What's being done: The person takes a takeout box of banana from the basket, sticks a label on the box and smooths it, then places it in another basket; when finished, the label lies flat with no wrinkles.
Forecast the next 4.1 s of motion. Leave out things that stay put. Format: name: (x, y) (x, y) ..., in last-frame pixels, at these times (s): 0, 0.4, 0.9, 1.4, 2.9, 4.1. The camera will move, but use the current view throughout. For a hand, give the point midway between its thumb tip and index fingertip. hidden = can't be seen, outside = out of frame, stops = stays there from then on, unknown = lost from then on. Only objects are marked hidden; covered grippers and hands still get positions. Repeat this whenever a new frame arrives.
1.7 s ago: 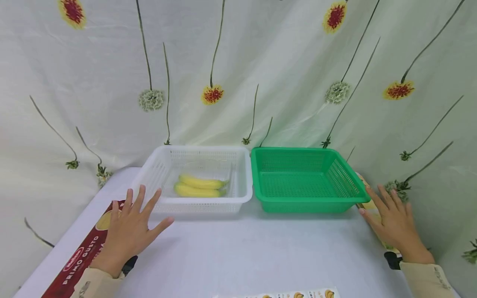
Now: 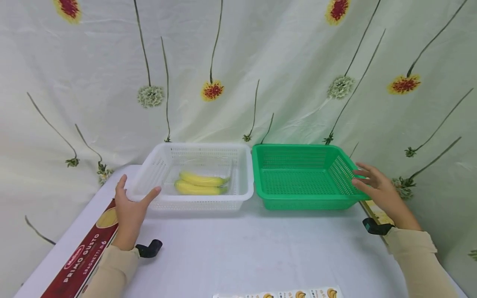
right hand: (344, 170) (330, 165) (306, 163) (282, 164) (235, 159) (212, 168)

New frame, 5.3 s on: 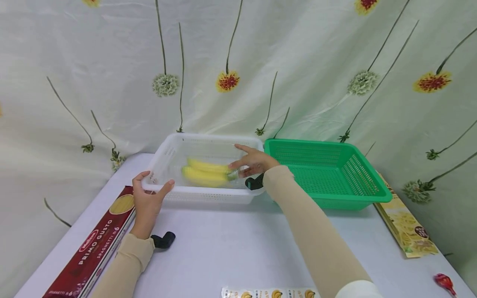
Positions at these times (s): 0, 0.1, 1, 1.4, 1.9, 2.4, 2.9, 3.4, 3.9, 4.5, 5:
clear plastic box of bananas: (209, 165) (209, 162) (218, 152) (223, 159) (231, 178) (243, 202) (255, 223) (262, 239) (262, 236) (265, 234) (265, 233)
right hand: (223, 155) (224, 152) (240, 141) (248, 147) (260, 166) (274, 187) (287, 207) (290, 222) (287, 220) (289, 218) (291, 217)

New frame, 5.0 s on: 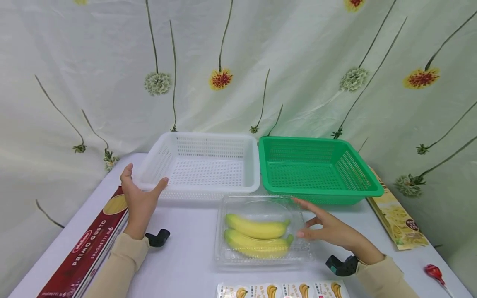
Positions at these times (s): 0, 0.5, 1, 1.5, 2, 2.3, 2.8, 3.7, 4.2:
white banana label sticker: (234, 292) (234, 292) (234, 292) (234, 292) (234, 292) (234, 292) (229, 289) (237, 289) (255, 289)
left hand: (139, 170) (160, 167) (195, 196) (212, 257) outside (206, 294) unknown
right hand: (285, 213) (288, 208) (271, 228) (250, 262) outside outside outside (233, 296) (237, 296)

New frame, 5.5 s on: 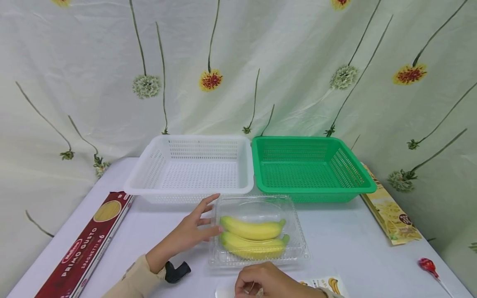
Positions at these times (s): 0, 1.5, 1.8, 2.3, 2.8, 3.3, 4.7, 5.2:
white banana label sticker: (254, 291) (250, 258) (251, 240) (257, 223) stops
right hand: (228, 296) (240, 253) (246, 235) (252, 219) (254, 217) (255, 217) (247, 219) (254, 208)

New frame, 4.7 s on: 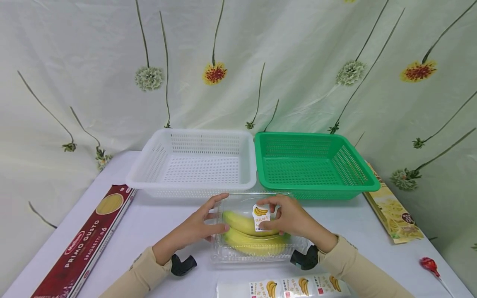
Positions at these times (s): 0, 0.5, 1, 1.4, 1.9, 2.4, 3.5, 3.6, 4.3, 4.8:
clear plastic box of bananas: (258, 228) (258, 228) (258, 228) (258, 228) (258, 228) (258, 228) (257, 230) (258, 230) (259, 203) (272, 168)
white banana label sticker: (262, 218) (261, 217) (261, 217) (261, 217) (261, 217) (261, 217) (262, 220) (262, 220) (264, 190) (276, 156)
left hand: (220, 209) (219, 208) (220, 209) (220, 209) (219, 208) (221, 211) (218, 214) (218, 213) (214, 185) (225, 152)
right hand: (249, 214) (257, 204) (310, 162) (356, 156) (371, 168) (357, 175) stops

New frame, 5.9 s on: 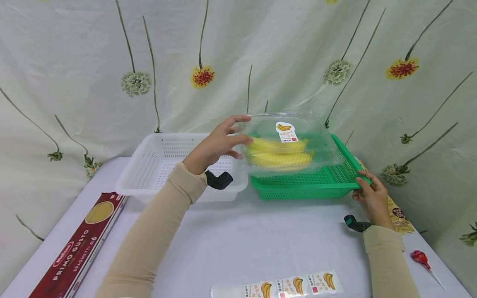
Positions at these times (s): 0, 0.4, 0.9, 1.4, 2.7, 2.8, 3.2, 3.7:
clear plastic box of bananas: (284, 143) (289, 146) (293, 152) (296, 161) (298, 165) (299, 164) (299, 165) hidden
white banana label sticker: (286, 132) (292, 135) (298, 143) (301, 152) (303, 157) (303, 157) (302, 157) hidden
left hand: (242, 129) (251, 133) (258, 137) (264, 144) (267, 149) (268, 151) (270, 154) unknown

